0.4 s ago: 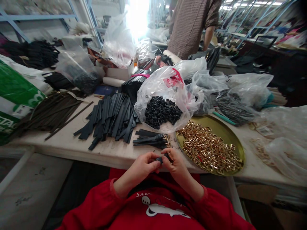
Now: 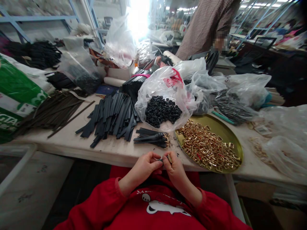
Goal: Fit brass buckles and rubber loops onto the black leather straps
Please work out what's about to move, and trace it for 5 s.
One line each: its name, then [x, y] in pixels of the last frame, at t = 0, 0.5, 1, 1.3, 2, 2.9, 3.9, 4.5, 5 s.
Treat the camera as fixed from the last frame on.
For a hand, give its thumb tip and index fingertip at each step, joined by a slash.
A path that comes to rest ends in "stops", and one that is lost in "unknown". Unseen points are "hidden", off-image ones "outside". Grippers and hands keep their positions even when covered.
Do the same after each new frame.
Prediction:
black leather strap: [161, 160] [161, 161] [154, 142] [145, 139] [144, 138] hidden hidden hidden hidden
black leather strap: hidden hidden hidden hidden [115, 133] [149, 141] [158, 141] [160, 148] [160, 146]
brass buckle: hidden hidden hidden hidden hidden hidden hidden [183, 131] [166, 142]
left hand: [163, 163]/[162, 160] [162, 165]/[161, 175] [157, 152]/[153, 153] [130, 133]/[127, 133] [126, 129]/[116, 136] [150, 141]/[150, 141] [159, 144]/[160, 147] [160, 149]/[160, 156] [162, 148]/[163, 155]
right hand: [164, 157]/[163, 159] [165, 159]/[164, 161] [161, 151]/[161, 150] [158, 151]/[161, 145] [171, 123]/[170, 122] [160, 130]/[162, 133] [183, 132]/[182, 133] [186, 131]/[185, 133] [168, 141]/[166, 140]

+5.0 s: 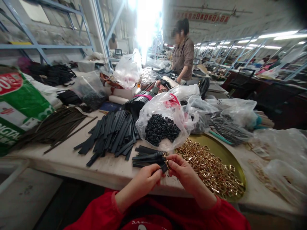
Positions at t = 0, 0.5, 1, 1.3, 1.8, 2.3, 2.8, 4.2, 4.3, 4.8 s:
black leather strap: [160, 167] [163, 166] [161, 173] [163, 172] [165, 173] [156, 159] [154, 152] [157, 167] [157, 169] [162, 177]
brass buckle: [167, 164] [160, 166] [161, 177] [160, 177] hidden hidden hidden hidden hidden hidden
small black rubber loop: hidden hidden hidden hidden hidden hidden [166, 146] [160, 167] [160, 170] hidden
left hand: [163, 170]/[164, 178] [162, 169]/[162, 175] [161, 174]/[160, 179] [162, 176]/[160, 182] [163, 178]/[159, 183] [157, 162]/[158, 164] [156, 153]/[156, 158] [158, 168]/[154, 164] [157, 169]/[154, 167] [163, 182]/[163, 179]
right hand: [168, 162]/[167, 160] [163, 166]/[162, 163] [167, 167]/[166, 173] [163, 173]/[163, 175] [162, 176]/[166, 177] [171, 142]/[170, 144] [167, 142]/[165, 149] [161, 164]/[158, 166] [160, 166]/[157, 169] [165, 174]/[165, 174]

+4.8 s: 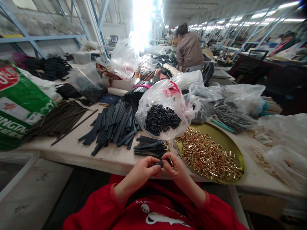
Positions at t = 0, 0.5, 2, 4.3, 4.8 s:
black leather strap: [161, 164] [163, 178] hidden hidden hidden
left hand: [162, 167]/[162, 165] [163, 181]/[165, 177] [149, 147]/[151, 143] [127, 140]/[126, 141] [131, 137]/[128, 135]
right hand: [163, 161]/[164, 161] [163, 176]/[163, 179] [152, 149]/[153, 143] unknown

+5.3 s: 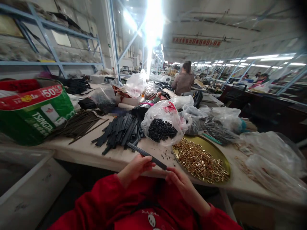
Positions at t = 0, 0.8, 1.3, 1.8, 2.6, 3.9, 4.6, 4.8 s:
black leather strap: [147, 156] [148, 157] [149, 158] [147, 154] [147, 157] [164, 157] [158, 153] [159, 148]
brass buckle: hidden hidden hidden hidden hidden hidden [182, 152] [170, 149]
left hand: [150, 158]/[150, 159] [149, 154]/[151, 155] [149, 158]/[152, 157] [152, 152]/[154, 151] [151, 149]/[156, 149] [162, 157]/[162, 161] [160, 152]/[157, 157] [160, 148]/[160, 153]
right hand: [171, 173]/[166, 174] [160, 164]/[162, 174] [148, 144]/[150, 148] [157, 145]/[158, 148] [162, 141]/[164, 141] [162, 159]/[163, 157] [183, 153]/[183, 155] [171, 149]/[171, 152]

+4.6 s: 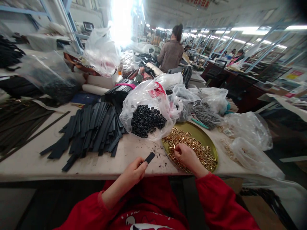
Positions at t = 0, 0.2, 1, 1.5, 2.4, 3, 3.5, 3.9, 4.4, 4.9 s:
black leather strap: [146, 162] [147, 156] [143, 162] [142, 168] [144, 166] [145, 169] [147, 172] [146, 166] [144, 153] [138, 151]
brass buckle: [173, 149] [160, 154] hidden hidden [142, 165] [142, 170] [142, 172] [142, 168] [141, 152] hidden
left hand: [148, 162]/[145, 168] [148, 157]/[148, 162] [141, 165]/[143, 171] [141, 170]/[142, 178] [145, 171]/[143, 177] [145, 171]/[144, 181] [144, 176]/[144, 186] [144, 170]/[142, 180] [143, 155]/[143, 151] [139, 151]/[140, 156]
right hand: [175, 151]/[175, 153] [162, 154]/[162, 156] [149, 154]/[150, 150] [149, 158]/[151, 154] [146, 165]/[148, 165] [147, 168]/[146, 170] [147, 175]/[149, 176] [146, 168]/[148, 169] [144, 153]/[144, 155] [151, 134]/[151, 135]

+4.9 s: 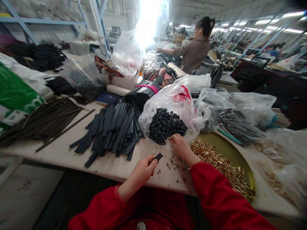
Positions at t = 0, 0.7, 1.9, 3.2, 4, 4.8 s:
black leather strap: [155, 160] [157, 167] [158, 176] [163, 182] [164, 184] [161, 166]
small black rubber loop: [170, 139] [165, 165] [161, 174] [161, 182] hidden hidden
left hand: [157, 160]/[157, 165] [157, 170]/[159, 172] [158, 179]/[162, 171] [161, 189]/[163, 183] [160, 190]/[158, 201] [159, 170]/[157, 177]
right hand: [170, 141]/[170, 143] [166, 165]/[165, 164] [163, 174]/[164, 173] [164, 184]/[161, 183] [164, 184]/[162, 182] [161, 167]/[158, 166]

